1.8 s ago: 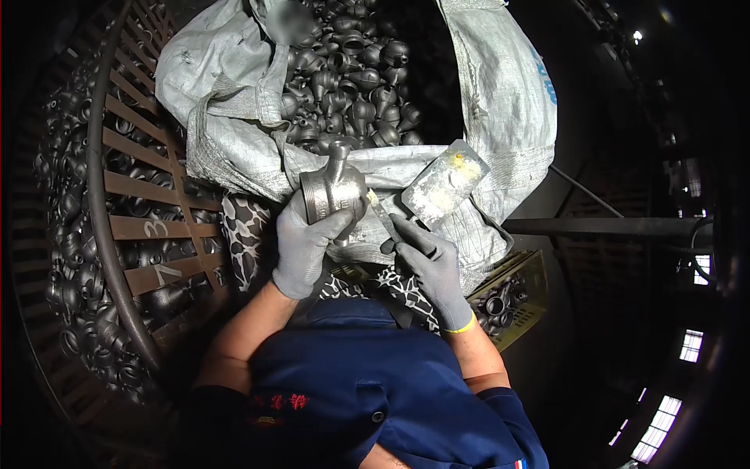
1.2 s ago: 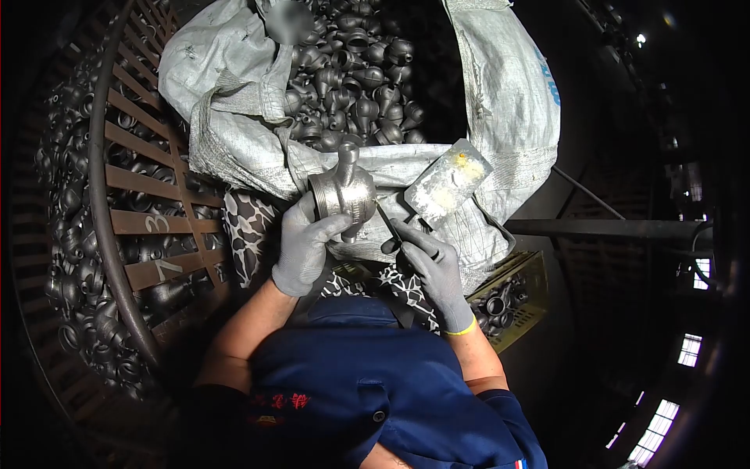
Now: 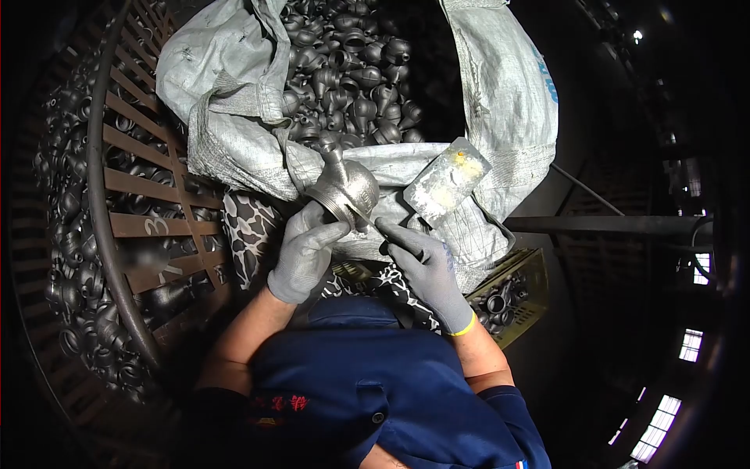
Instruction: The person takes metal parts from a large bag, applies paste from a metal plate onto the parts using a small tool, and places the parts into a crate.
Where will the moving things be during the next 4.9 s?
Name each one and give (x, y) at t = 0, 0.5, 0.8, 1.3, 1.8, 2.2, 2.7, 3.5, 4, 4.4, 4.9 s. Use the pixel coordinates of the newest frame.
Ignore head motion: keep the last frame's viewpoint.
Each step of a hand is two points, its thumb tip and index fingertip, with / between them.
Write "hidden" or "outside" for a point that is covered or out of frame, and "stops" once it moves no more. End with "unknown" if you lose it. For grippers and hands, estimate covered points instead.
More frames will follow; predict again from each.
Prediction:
small flat metal spatula: (364, 218) (365, 222) (369, 222) (361, 224) (366, 222) (360, 224) (367, 231) (369, 226) (371, 229) (372, 228) (382, 233)
left hand: (342, 226)/(353, 195) (344, 229)/(356, 206) (342, 227)/(352, 206) (349, 229)/(354, 205) (350, 228)/(358, 204) (350, 230)/(357, 206) (353, 235)/(361, 213) (353, 234)/(360, 215) (353, 237)/(361, 213) (353, 236)/(361, 212) (350, 232)/(360, 201)
right hand: (392, 249)/(383, 224) (392, 254)/(378, 228) (395, 252)/(383, 226) (390, 255)/(373, 229) (391, 255)/(377, 223) (392, 255)/(375, 225) (396, 259)/(379, 232) (403, 255)/(383, 227) (407, 254)/(385, 228) (408, 256)/(388, 227) (402, 260)/(387, 237)

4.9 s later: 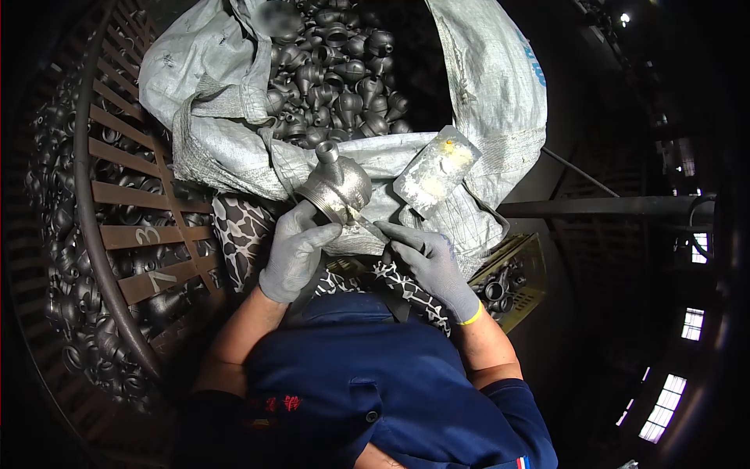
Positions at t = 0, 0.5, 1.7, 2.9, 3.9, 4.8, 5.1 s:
rounded cast metal valve body: (337, 189) (346, 194) (351, 203) (363, 225) (363, 217) (366, 215) (376, 209)
small flat metal spatula: (370, 227) (365, 234) (368, 225) (422, 215) (438, 202) (449, 192) (461, 187)
left hand: (336, 229)/(346, 196) (341, 235)/(355, 201) (339, 239)/(347, 211) (356, 228)/(360, 215) (354, 215)/(342, 182) (340, 236)/(336, 175) (336, 235)/(359, 214)
right hand: (393, 253)/(376, 231) (387, 248)/(371, 228) (383, 243)/(365, 225) (383, 228)/(382, 212) (391, 217)/(391, 204) (406, 210)/(401, 199) (421, 201)/(413, 192)

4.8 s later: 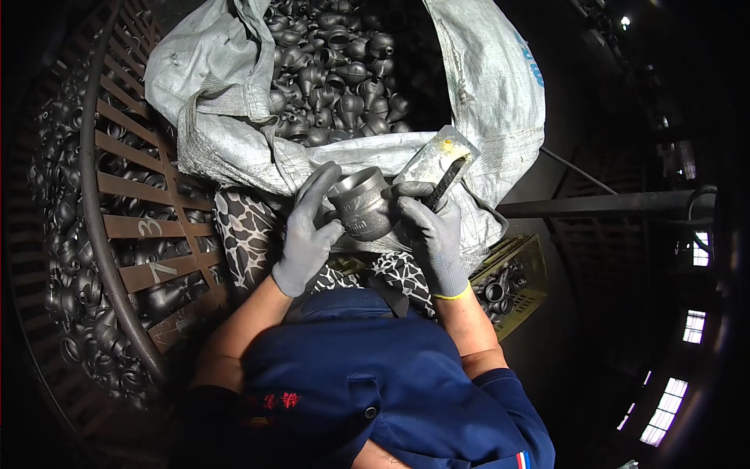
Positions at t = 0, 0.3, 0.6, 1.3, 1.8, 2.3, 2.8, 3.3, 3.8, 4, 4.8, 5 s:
rounded cast metal valve body: (364, 205) (374, 200) (379, 196) (369, 209) (374, 219) (370, 203) (359, 209) (356, 193) (355, 190) (363, 189) (356, 171) (321, 137)
small flat metal spatula: (445, 183) (457, 178) (465, 176) (444, 174) (437, 165) (347, 215) (391, 196) (412, 205) (423, 201) (435, 195) (454, 180) (427, 196)
left hand: (338, 226)/(335, 167) (335, 226)/(357, 205) (348, 207)/(332, 164) (332, 187)/(350, 187) (355, 228)/(365, 217) (349, 216)/(363, 196) (339, 212)/(357, 184) (331, 175)/(350, 170) (324, 166)/(348, 162) (329, 159)/(359, 165) (320, 146)/(347, 146) (278, 117)/(304, 109)
right hand: (403, 200)/(398, 190) (418, 191)/(410, 183) (430, 188)/(421, 178) (420, 191)/(409, 180) (420, 175)/(411, 159) (368, 231)/(359, 193) (381, 208)/(372, 178) (393, 217)/(383, 208) (402, 212)/(383, 203) (414, 205)/(391, 197) (434, 191)/(414, 174) (404, 223)/(397, 192)

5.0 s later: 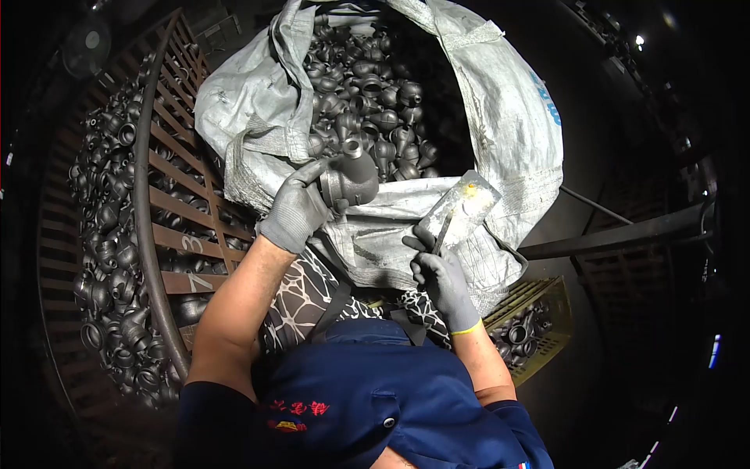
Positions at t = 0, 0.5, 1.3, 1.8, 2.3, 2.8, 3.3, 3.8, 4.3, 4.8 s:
rounded cast metal valve body: (350, 179) (111, 119) hidden hidden hidden hidden hidden hidden hidden hidden
small flat metal spatula: (443, 233) (453, 251) (471, 244) (483, 238) (465, 271) (426, 260) (327, 264) (313, 267) (325, 263) (323, 262)
rectangular metal plate with paste: (459, 211) (459, 211) (459, 211) (464, 214) (430, 241) (397, 221) (294, 234) (282, 232) (289, 229) (294, 230)
left hand: (315, 160)/(336, 155) (101, 128)/(107, 126) (68, 220)/(63, 216) (362, 111)/(365, 106) (421, 275)/(429, 256) (397, 269)/(404, 244) (314, 266)/(310, 246) (307, 271)/(300, 253) (312, 267)/(306, 250) (313, 267)/(308, 249)
right hand: (421, 257)/(416, 230) (441, 264)/(433, 254) (461, 253)/(460, 254) (465, 246)/(469, 247) (452, 289)/(450, 270) (445, 290)/(438, 265) (354, 281)/(339, 264) (331, 280)/(324, 267) (337, 277)/(331, 265) (337, 276)/(331, 262)

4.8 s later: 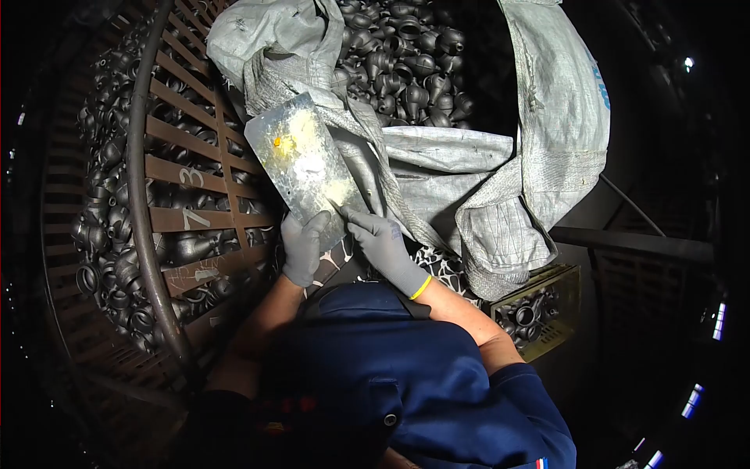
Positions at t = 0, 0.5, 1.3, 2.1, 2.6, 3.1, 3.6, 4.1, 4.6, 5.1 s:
small flat metal spatula: (336, 208) (352, 211) (342, 207) (490, 211) (495, 228) (520, 226) (511, 223) (510, 229) (530, 220) (534, 224)
rectangular metal plate with paste: (306, 166) (308, 169) (307, 167) (452, 211) (477, 239) (473, 243) (476, 246) (474, 246) (461, 238) (459, 232)
left hand: (323, 213)/(320, 191) (326, 213)/(322, 187) (321, 204)/(318, 186) (427, 250)/(435, 228) (449, 275)/(455, 258) (444, 278)/(449, 262) (446, 280)/(454, 262) (445, 278)/(450, 265) (439, 266)/(447, 246) (436, 260)/(445, 242)
right hand: (351, 226)/(346, 209) (363, 221)/(361, 205) (355, 224)/(351, 207) (500, 238)/(506, 215) (503, 261)/(505, 239) (517, 255)/(520, 238) (511, 252)/(515, 232) (511, 253)/(515, 233) (532, 228)/(531, 213) (537, 235)/(540, 216)

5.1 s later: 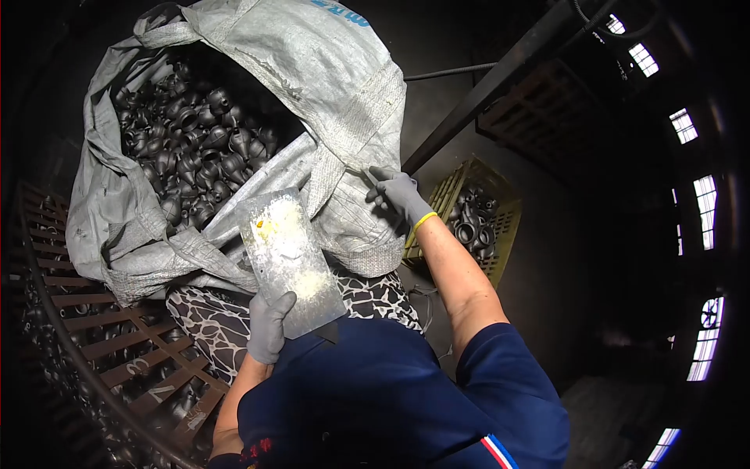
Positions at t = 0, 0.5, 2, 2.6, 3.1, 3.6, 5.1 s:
rectangular metal plate with paste: (288, 261) (284, 262) (256, 171) (222, 163) (226, 199) (221, 216) hidden
left hand: (291, 296)/(291, 275) (287, 297)/(287, 276) (205, 230)/(211, 225) (185, 462)/(180, 466) (191, 452)/(187, 461) (204, 460)/outside (359, 380)/(373, 401)
right hand: (378, 187)/(371, 169) (381, 188)/(380, 185) (274, 183)/(277, 191) (257, 154)/(258, 167) (256, 179)/(262, 190) (253, 190)/(259, 198) unknown

